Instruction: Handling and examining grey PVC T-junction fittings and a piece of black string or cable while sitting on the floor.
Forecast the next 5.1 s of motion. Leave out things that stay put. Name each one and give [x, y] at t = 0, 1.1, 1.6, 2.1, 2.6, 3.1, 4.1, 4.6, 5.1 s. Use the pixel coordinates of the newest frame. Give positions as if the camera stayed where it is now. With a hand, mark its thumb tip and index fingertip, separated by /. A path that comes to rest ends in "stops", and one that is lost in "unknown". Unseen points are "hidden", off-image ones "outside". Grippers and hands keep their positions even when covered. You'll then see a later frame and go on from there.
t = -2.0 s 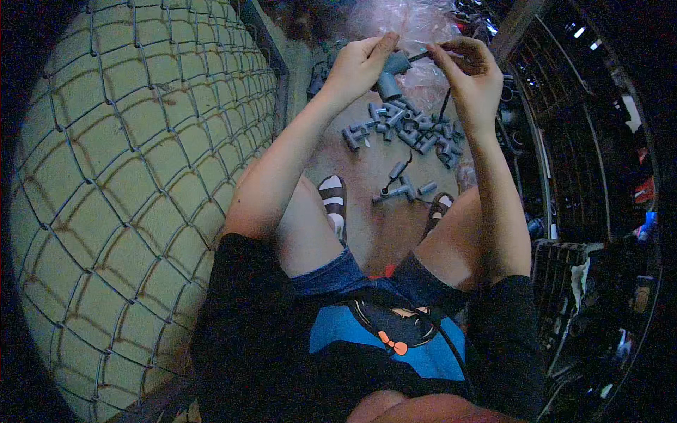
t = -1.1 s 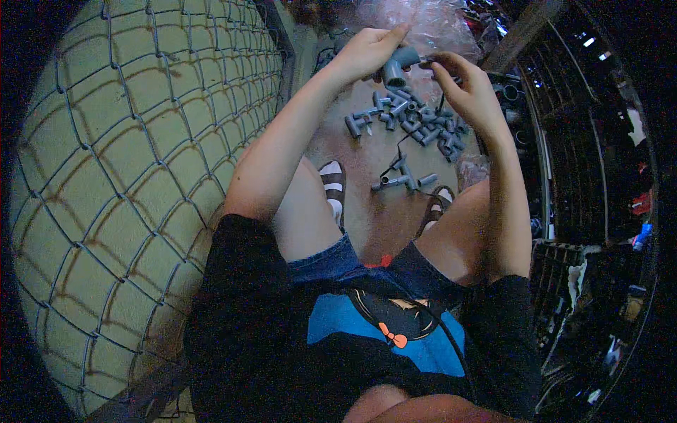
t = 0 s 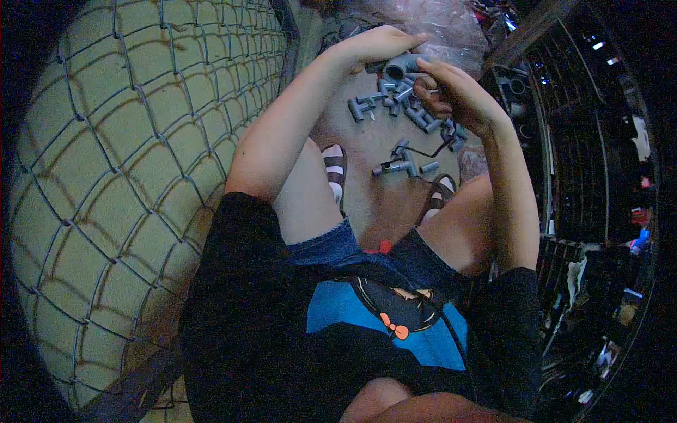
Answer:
grey PVC T-fitting: [399, 67] [446, 40] [439, 27] [457, 37] [465, 52] [405, 125] [376, 116] [393, 183] [393, 183]
black cord: [449, 140] [454, 117] [465, 106] [468, 104] [466, 107] [408, 85] [418, 97] [422, 125] [458, 111]
grey PVC T-fitting: [399, 167] [399, 167] [399, 167] [399, 167] [399, 167] [399, 167] [399, 167] [388, 164] [376, 172]
left hand: [425, 40]/[413, 56] [442, 57]/[438, 40] [423, 35]/[418, 23] [435, 44]/[432, 29] [444, 51]/[442, 46] [423, 70]/[423, 54] outside unknown
right hand: [419, 66]/[422, 84] [460, 44]/[456, 59] [466, 55]/[461, 50] [470, 52]/[463, 51] [463, 58]/[460, 57] [420, 93]/[413, 70] [362, 127]/[362, 106] [380, 186]/[387, 165] [472, 93]/[432, 91]

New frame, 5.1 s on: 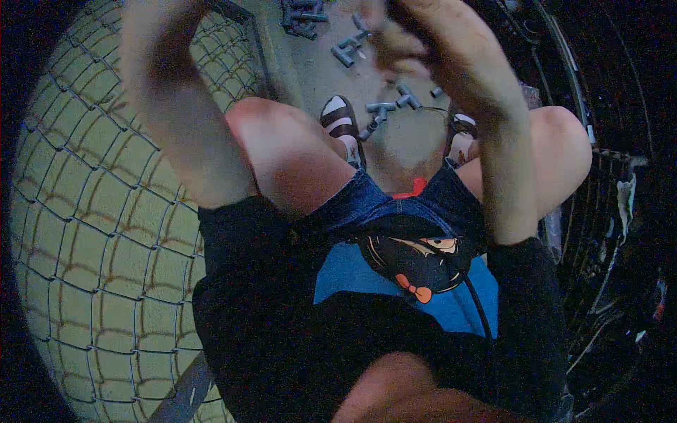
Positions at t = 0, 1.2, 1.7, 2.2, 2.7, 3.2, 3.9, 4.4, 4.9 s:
grey PVC T-fitting: [344, 54] [343, 60] outside outside outside outside outside outside outside
black cord: [394, 21] [431, 9] outside [444, 11] [447, 9] [455, 25] [442, 47] [432, 57] [432, 61]
right hand: outside/[352, 13] [437, 12]/[437, 12] outside outside outside outside outside outside outside

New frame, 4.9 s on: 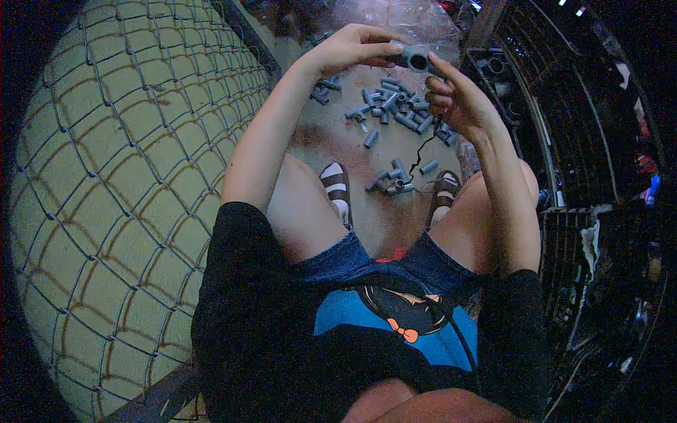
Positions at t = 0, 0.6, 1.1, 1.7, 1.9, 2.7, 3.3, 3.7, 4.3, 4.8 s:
grey PVC T-fitting: [415, 57] [432, 71] [435, 48] [426, 72] [439, 64] [433, 56] [434, 48] [386, 126] [388, 160] [390, 196]
black cord: [429, 140] [435, 148] [434, 137] [448, 143] [444, 147] [433, 139] [436, 107] [358, 95] [360, 119] [422, 161]
left hand: [399, 51]/[406, 47] [411, 60]/[419, 52] [432, 71]/[438, 56] [427, 78]/[426, 60] [431, 81]/[428, 68] [411, 55]/[409, 49] [403, 23]/[396, 14] outside outside [372, 96]/[367, 94]
right hand: [433, 55]/[433, 71] [440, 58]/[435, 73] [456, 51]/[452, 67] [439, 66]/[434, 78] [448, 64]/[439, 77] [442, 60]/[441, 66] [430, 58]/[427, 59] [390, 138]/[391, 115] [354, 189]/[360, 162] [435, 122]/[419, 134]

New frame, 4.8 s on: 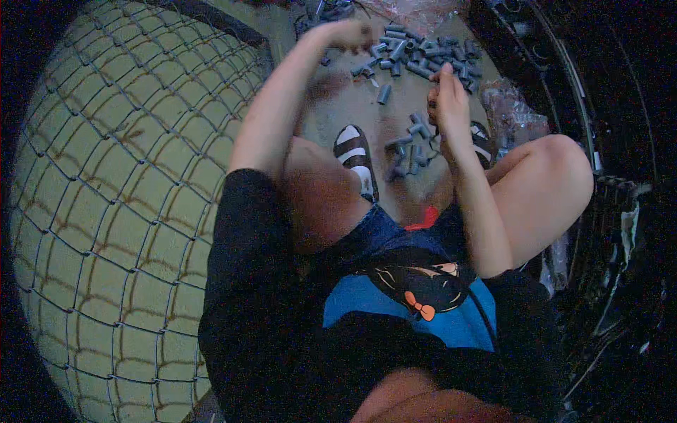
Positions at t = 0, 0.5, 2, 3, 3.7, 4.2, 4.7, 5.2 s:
grey PVC T-fitting: [365, 71] [356, 72] outside outside [401, 5] [402, 16] [409, 20] [391, 19]
black cord: [436, 114] [415, 102] [454, 73] [449, 84] [441, 98] [441, 92] stops
left hand: [369, 47]/[364, 46] [355, 91]/[354, 78] outside outside outside [385, 6]/outside [388, 11]/[389, 4] [381, 8]/[383, 0]
right hand: [444, 69]/[428, 84] [413, 107]/[405, 115] outside [421, 5]/outside [422, 3]/[413, 19] [414, 7]/[408, 24] [420, 3]/[406, 20] [412, 10]/[397, 24]

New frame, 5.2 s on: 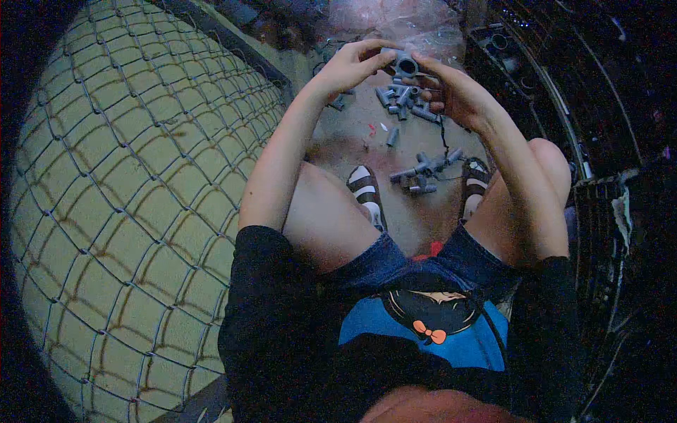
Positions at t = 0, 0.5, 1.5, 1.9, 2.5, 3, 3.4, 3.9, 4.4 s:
grey PVC T-fitting: [403, 63] [407, 67] [422, 66] [422, 72] [407, 68] [428, 145] [395, 167] [385, 181] [395, 156]
black cord: [442, 129] [444, 131] [452, 127] [458, 131] [444, 127] [414, 76] [364, 103] [358, 131] [338, 117]
left hand: [395, 57]/[397, 50] [397, 60]/[400, 55] [425, 82]/[424, 65] [413, 82]/[411, 70] [388, 61]/[388, 53] [395, 38]/[397, 29] outside [262, 14]/[280, 12] [298, 60]/[308, 50]
right hand: [419, 56]/[408, 70] [419, 57]/[409, 70] [435, 51]/[424, 63] [425, 63]/[425, 75] [428, 59]/[432, 68] [402, 102]/[407, 85] [384, 141]/[392, 136] [383, 176]/[392, 166] [444, 132]/[450, 129]

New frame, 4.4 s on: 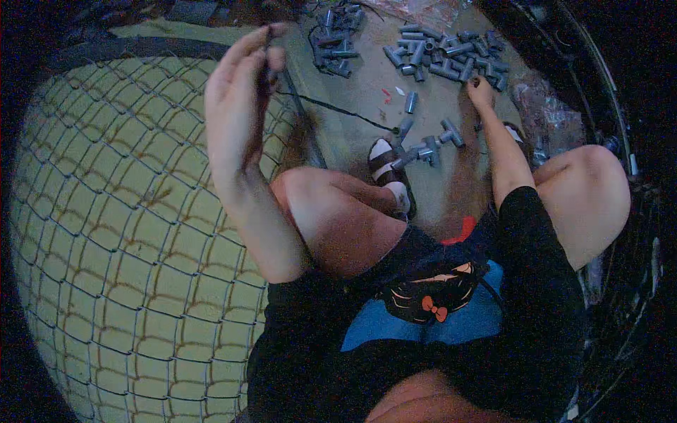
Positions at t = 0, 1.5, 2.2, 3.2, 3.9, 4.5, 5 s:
grey PVC T-fitting: [473, 78] outside outside outside outside [396, 3] [384, 19]
black cord: [328, 107] [391, 96] [394, 101] [392, 97] [382, 92] [380, 93] [371, 90]
left hand: [261, 48]/[273, 27] [396, 26]/[386, 23] [394, 30]/[390, 16] [390, 26]/[382, 13] [362, 22]/[357, 11] [361, 30]/[354, 19] [363, 40]/[351, 35]
right hand: [464, 78]/[471, 74] outside outside outside [411, 9]/outside [400, 30]/[406, 12] [393, 44]/[398, 26]

